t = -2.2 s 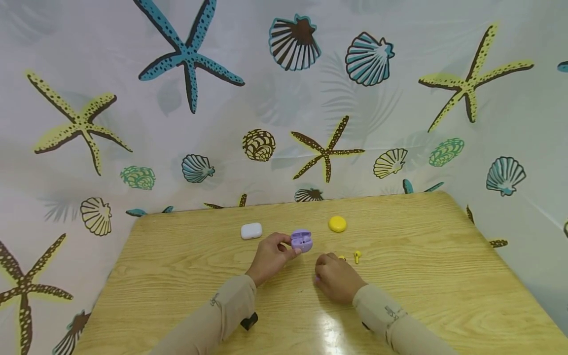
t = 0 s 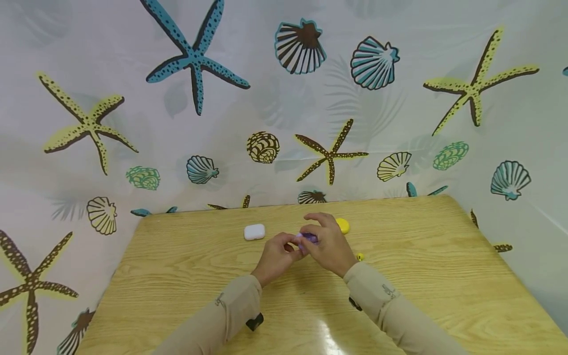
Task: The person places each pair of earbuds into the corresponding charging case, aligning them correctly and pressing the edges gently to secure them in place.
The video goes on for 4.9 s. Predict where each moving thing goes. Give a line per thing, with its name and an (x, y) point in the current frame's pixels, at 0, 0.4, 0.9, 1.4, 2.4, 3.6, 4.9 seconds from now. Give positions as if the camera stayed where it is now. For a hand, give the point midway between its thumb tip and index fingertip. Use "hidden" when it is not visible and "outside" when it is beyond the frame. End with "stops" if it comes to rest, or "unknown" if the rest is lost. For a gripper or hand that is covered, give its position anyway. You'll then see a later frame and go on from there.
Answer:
purple charging case: (307, 242) (307, 242) (307, 243) (306, 242) (306, 242) (307, 239) (290, 228)
left hand: (306, 244) (306, 244) (307, 244) (308, 244) (308, 244) (306, 240) (284, 227)
right hand: (300, 234) (307, 231) (305, 237) (305, 238) (306, 238) (309, 236) (364, 254)

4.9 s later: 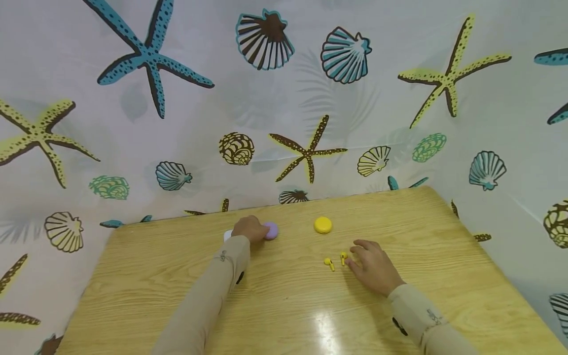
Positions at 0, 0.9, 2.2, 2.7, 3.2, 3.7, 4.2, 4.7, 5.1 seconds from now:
yellow charging case: (323, 225) (322, 225) (296, 242) (290, 247) (289, 248) (290, 247) (295, 249) (297, 252) (297, 253)
left hand: (265, 229) (262, 242) (292, 242) (292, 246) (290, 247) (292, 249) (295, 252) (296, 255) (296, 257)
right hand: (346, 253) (330, 223) (296, 241) (298, 243) (295, 239) (297, 237) (305, 232) (326, 255) (326, 261)

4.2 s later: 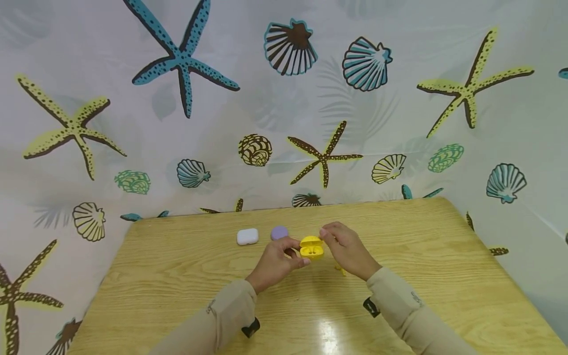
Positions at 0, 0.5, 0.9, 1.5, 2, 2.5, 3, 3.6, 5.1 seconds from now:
yellow earbud: (341, 270) (340, 268) (339, 266) (338, 264) (335, 234) (309, 232) (308, 236) stops
right hand: (320, 233) (338, 257) (338, 264) (337, 263) (332, 235) (308, 232) (308, 235) stops

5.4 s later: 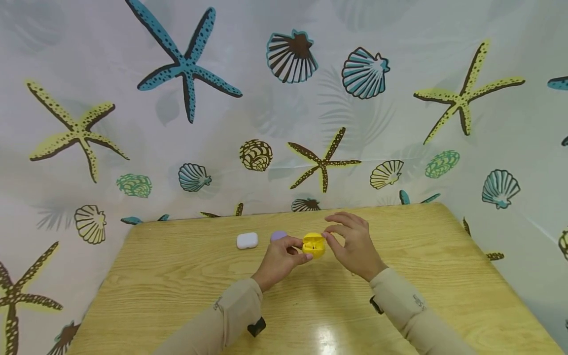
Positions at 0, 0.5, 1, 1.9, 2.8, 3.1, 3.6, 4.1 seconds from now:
yellow earbud: (352, 273) (352, 273) (352, 273) (355, 264) (320, 234) (317, 238) (316, 241) hidden
right hand: (323, 232) (352, 246) (349, 260) (354, 259) (320, 234) (318, 237) (316, 240) (315, 242)

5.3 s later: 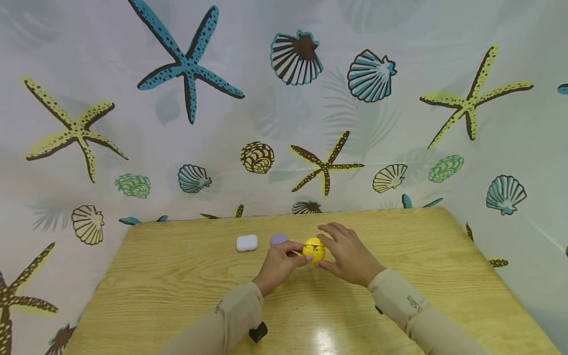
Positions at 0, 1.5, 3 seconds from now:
yellow charging case: (313, 250) (313, 247) (328, 244)
left hand: (311, 249) (313, 247) (295, 259)
right hand: (316, 248) (313, 245) (327, 239)

